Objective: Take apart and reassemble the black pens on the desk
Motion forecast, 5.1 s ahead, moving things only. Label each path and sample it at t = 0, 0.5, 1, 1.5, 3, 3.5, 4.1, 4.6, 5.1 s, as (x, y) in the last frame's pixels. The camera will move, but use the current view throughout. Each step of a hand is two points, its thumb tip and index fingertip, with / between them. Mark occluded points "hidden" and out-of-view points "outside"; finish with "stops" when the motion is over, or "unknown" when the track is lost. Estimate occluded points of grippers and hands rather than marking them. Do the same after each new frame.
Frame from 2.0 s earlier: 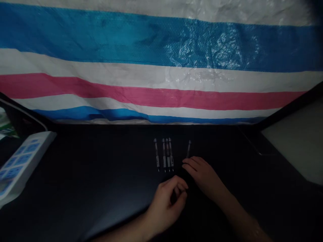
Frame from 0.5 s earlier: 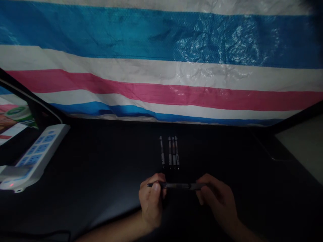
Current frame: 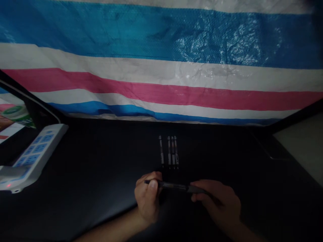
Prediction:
left hand: (152, 180)/(162, 190) (152, 183)/(162, 193) (161, 189)/(164, 199) (155, 186)/(160, 196) (153, 182)/(160, 195) (150, 178)/(159, 192) (152, 180)/(160, 194) (152, 182)/(162, 194) (153, 179)/(161, 192)
right hand: (195, 193)/(191, 188) (199, 202)/(194, 190) (192, 188)/(183, 197) (201, 200)/(193, 187) (202, 189)/(201, 191) (227, 189)/(227, 190) (213, 189)/(215, 190) (204, 195)/(196, 200) (199, 194)/(193, 187)

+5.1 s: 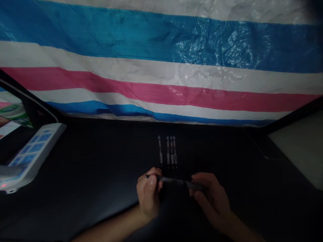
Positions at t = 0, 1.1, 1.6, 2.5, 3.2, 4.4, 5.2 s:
black pen with grey grip: (175, 182) (172, 185) (173, 178) (157, 157) (157, 159) (154, 153) (163, 153)
left hand: (153, 175)/(161, 189) (151, 177)/(157, 190) (162, 171)/(165, 169) (157, 146)/(151, 135) (156, 147)/(151, 137) (153, 142)/(148, 132) (158, 153)/(161, 144)
right hand: (197, 189)/(191, 183) (192, 197)/(186, 194) (183, 186)/(184, 198) (182, 181)/(176, 183) (181, 182)/(176, 184) (183, 179)/(176, 181) (191, 165)/(185, 156)

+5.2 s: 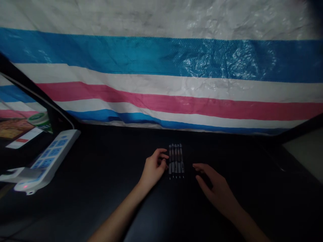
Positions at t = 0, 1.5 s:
black pen with grey grip: (170, 161) (186, 159)
black pen with grey grip: (173, 161) (189, 160)
left hand: (165, 161)/(167, 152) (181, 177)/(191, 166)
right hand: (198, 176)/(193, 166) (214, 163)/(208, 156)

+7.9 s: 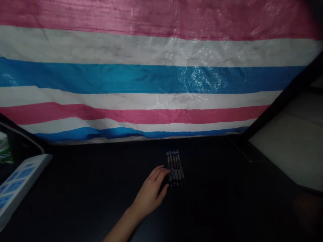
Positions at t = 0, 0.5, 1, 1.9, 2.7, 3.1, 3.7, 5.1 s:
black pen with grey grip: (169, 168) (169, 168) (169, 168) (168, 189) (167, 184) (167, 189) (167, 191) (164, 187)
left hand: (166, 184)/(172, 172) (166, 184)/(172, 172) (158, 175)/(162, 169) (169, 176)/(165, 164) (167, 176)/(167, 172) (168, 175)/(169, 170) (168, 176)/(169, 171) (164, 171)/(164, 167)

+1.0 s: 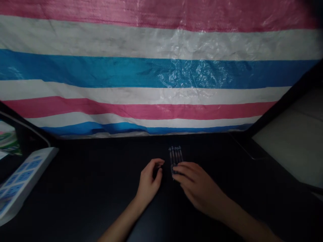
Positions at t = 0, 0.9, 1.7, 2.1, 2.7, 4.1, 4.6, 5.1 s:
black pen with grey grip: (172, 163) (170, 183) (169, 178) (169, 183) (169, 184) (166, 180) (161, 173) (168, 179)
left hand: (160, 169)/(164, 163) (171, 170)/(167, 159) (169, 170)/(169, 167) (170, 169)/(171, 164) (171, 170)/(171, 166) (166, 165)/(166, 162) (157, 159)/(157, 156) (170, 170)/(166, 169)
right hand: (179, 185)/(172, 178) (174, 220)/(164, 221) (170, 191)/(171, 204) (169, 193)/(167, 201) (170, 192)/(165, 198) (167, 207)/(169, 208) (167, 212)/(171, 210) (169, 197)/(172, 200)

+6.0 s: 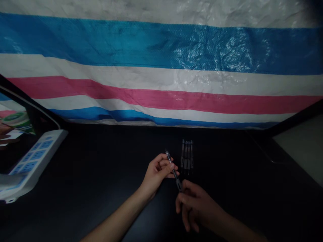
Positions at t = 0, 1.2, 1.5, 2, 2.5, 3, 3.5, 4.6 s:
black pen with grey grip: (175, 173) (175, 174) (174, 174) (174, 177) (171, 173) (171, 173) (169, 171) (176, 157)
left hand: (177, 163)/(173, 161) (177, 165)/(174, 163) (176, 165)/(175, 162) (177, 164)/(172, 151) (175, 162)/(169, 150) (175, 162)/(168, 147) (173, 161)/(167, 148) (169, 159)/(172, 147)
right hand: (177, 191)/(178, 194) (180, 186)/(177, 198) (180, 187)/(179, 199) (181, 187)/(176, 194) (181, 186)/(176, 189) (180, 186)/(176, 188) (180, 186)/(176, 189) (185, 181)/(177, 178)

